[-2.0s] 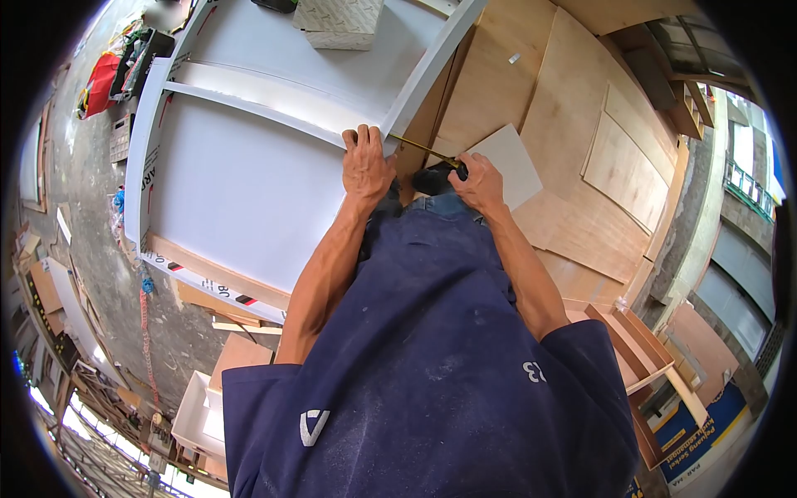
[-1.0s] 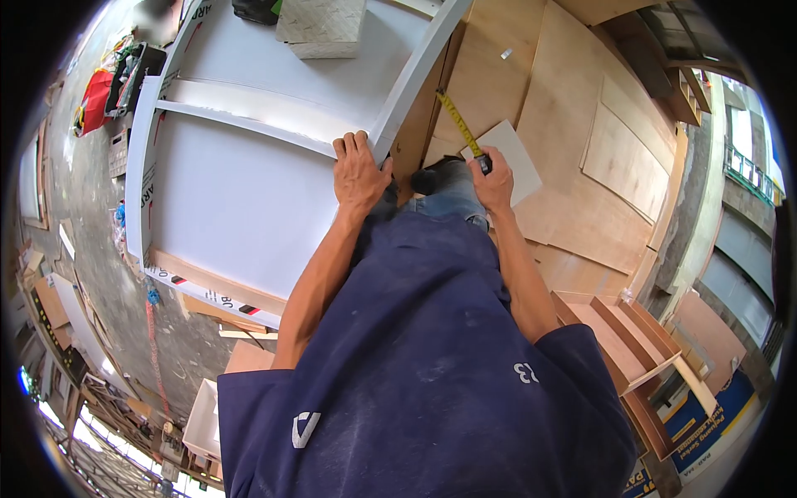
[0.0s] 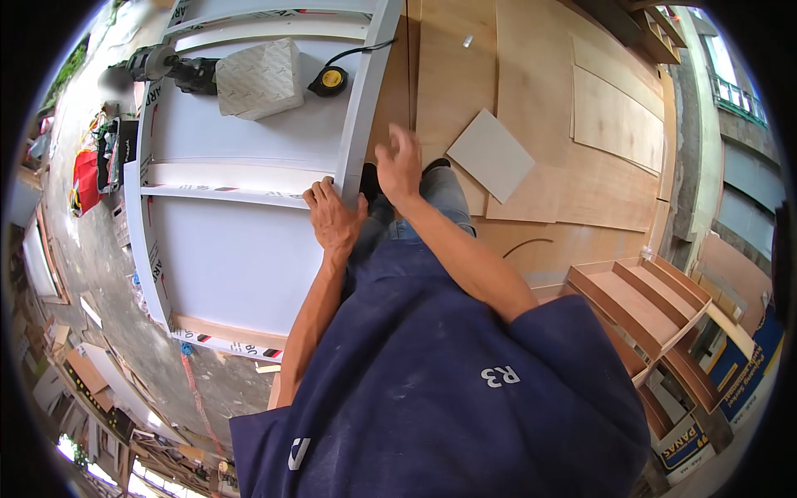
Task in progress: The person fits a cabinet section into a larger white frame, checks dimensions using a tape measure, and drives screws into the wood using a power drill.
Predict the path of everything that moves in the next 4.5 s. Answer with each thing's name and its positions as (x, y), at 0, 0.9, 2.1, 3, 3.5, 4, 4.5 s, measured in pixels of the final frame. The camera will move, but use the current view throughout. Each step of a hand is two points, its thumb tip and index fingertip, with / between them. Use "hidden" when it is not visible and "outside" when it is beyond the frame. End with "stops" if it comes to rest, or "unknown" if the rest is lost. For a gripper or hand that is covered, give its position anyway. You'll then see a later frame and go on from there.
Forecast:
small bunch of screws: hidden hidden hidden hidden hidden (222, 73) (204, 155)
left hand: (359, 197)/(329, 182) (353, 199)/(330, 183) (348, 201)/(323, 179) (352, 193)/(323, 184) (344, 190)/(313, 182) stops
right hand: (372, 133)/(379, 113) (350, 194)/(345, 167) (356, 169)/(348, 164) (256, 78)/(250, 78) (260, 73)/(255, 75) (225, 63)/(222, 63) (202, 145)/(196, 146)

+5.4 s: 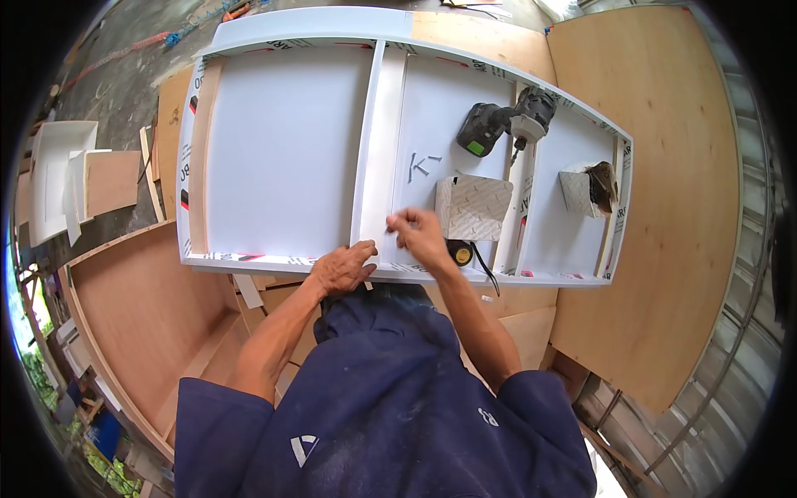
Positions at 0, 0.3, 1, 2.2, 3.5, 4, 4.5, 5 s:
black and green cordless drill: (511, 122) (511, 122) (511, 122) (561, 250) (416, 296) (409, 298) (402, 297) (402, 298)
single screw: (387, 232) (374, 259) (368, 261) hidden (372, 259) stops
right hand: (392, 216)/(394, 225) (382, 251)/(387, 262) (502, 199)/(501, 199) (536, 268)/(548, 241) (405, 304)/(409, 298) (397, 305)/(402, 289) (391, 306)/(398, 287) (391, 309)/(401, 291)

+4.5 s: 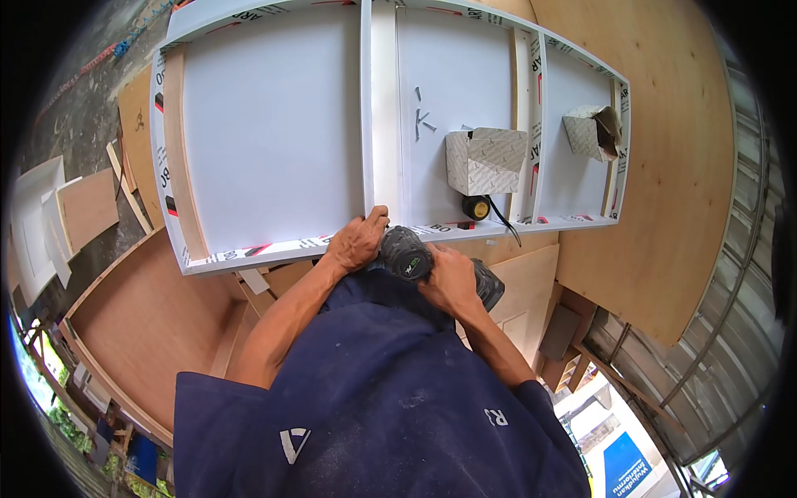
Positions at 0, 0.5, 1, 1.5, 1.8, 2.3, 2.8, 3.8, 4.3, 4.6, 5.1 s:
left hand: (379, 232)/(384, 223) (381, 237)/(385, 223) (381, 236)/(385, 222) (376, 235)/(384, 222) (378, 236)/(385, 221) (375, 233)/(391, 211) (368, 221)/(376, 191) (368, 224)/(385, 196) (369, 225)/(385, 197) (372, 226)/(385, 198) (374, 227)/(387, 203)
right hand: (422, 274)/(425, 254) (421, 278)/(428, 257) (422, 280)/(428, 258) (420, 282)/(426, 258) (418, 282)/(425, 258) (420, 278)/(425, 253) (419, 278)/(424, 256) (410, 271)/(421, 250) (412, 263)/(421, 247) stops

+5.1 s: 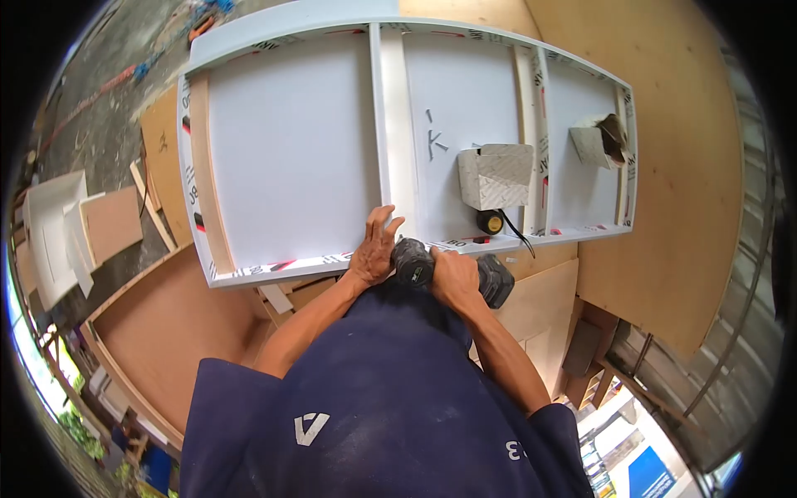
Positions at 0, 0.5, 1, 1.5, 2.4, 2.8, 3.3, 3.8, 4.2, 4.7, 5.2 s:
black and green cordless drill: (442, 270) (455, 296) (493, 302) (436, 312) (299, 350) (315, 343) (259, 322) (219, 331) (220, 319) (143, 241) (169, 262)
left hand: (393, 243)/(404, 220) (389, 238)/(393, 221) outside outside (219, 261)/(215, 258) (219, 260)/(213, 254) (204, 192)/(202, 186) (207, 140)/(206, 144) (179, 105)/(180, 64) (194, 74)/(213, 67) (195, 73)/(207, 75)
right hand: (432, 272)/(436, 260) (449, 305)/(451, 291) (482, 306)/(486, 300) (417, 317)/(422, 306) (287, 340)/(291, 326) (302, 335)/(307, 322) (250, 312)/(267, 307) (207, 315)/(221, 315) (216, 301)/(236, 309) (147, 225)/(157, 234) (176, 247)/(181, 259)

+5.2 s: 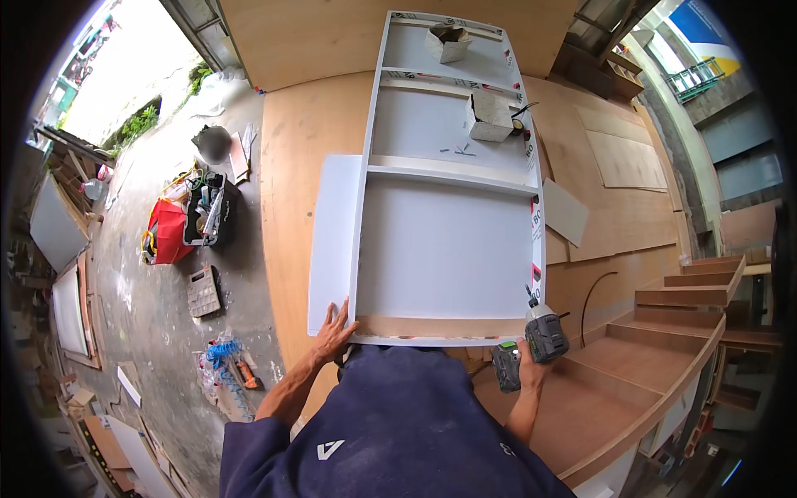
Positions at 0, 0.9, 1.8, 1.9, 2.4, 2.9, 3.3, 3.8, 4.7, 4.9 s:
black and green cordless drill: (532, 346) (519, 324) (519, 336) (521, 339) (510, 354) (509, 383) (549, 369) (622, 342) (666, 309) (661, 302)
left hand: (345, 340)/(356, 324) (357, 346)/(355, 320) (355, 315)/(346, 317) (355, 310)/(345, 318) (350, 304)/(348, 314) (352, 317)/(348, 319) (351, 310)/(349, 313) (369, 317)/(341, 309) (509, 334)/(501, 340) (512, 333)/(506, 340)
right hand: (522, 338)/(532, 334) (505, 322)/(513, 315) (507, 333)/(516, 323) (507, 338)/(515, 329) (502, 362)/(508, 359) (502, 384)/(513, 375) (538, 371)/(550, 362) (616, 331)/(622, 327) (661, 305)/(663, 303) (655, 300)/(657, 297)

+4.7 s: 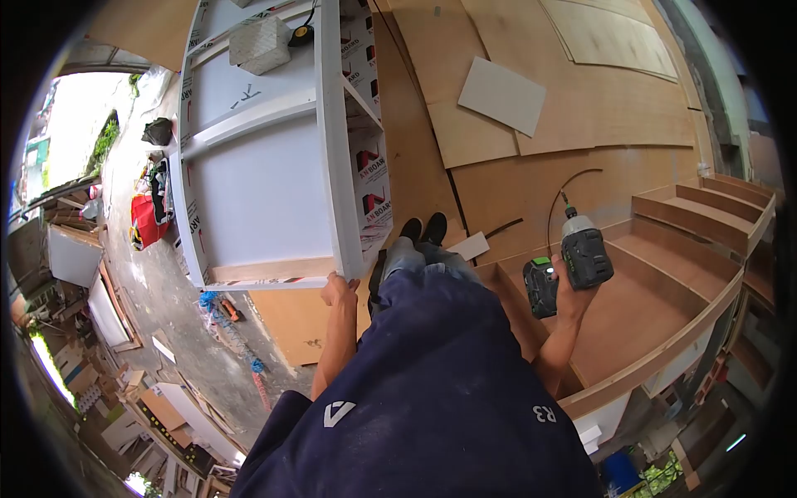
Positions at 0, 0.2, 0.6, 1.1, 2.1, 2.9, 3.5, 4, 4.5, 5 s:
black and green cordless drill: (570, 265) (561, 249) (554, 200) (531, 74) (516, 55) (439, 20) (258, 102) (250, 191) stops
left hand: (331, 271)/(333, 276) (334, 270)/(338, 276) (287, 235)/(268, 253) (235, 44)/(232, 49) (230, 65)/(228, 60) (301, 79)/(298, 75) (365, 241)/(360, 237) (375, 326)/(375, 321) (339, 312)/(341, 309) (326, 293)/(330, 288)
right hand: (558, 256)/(566, 253) (545, 243)/(553, 238) (541, 198)/(551, 190) (516, 77)/(529, 70) (504, 63)/(513, 54) (431, 36)/(431, 26) (265, 121)/(259, 116) (254, 206)/(249, 202) (287, 70)/(280, 63) (308, 42)/(295, 24)

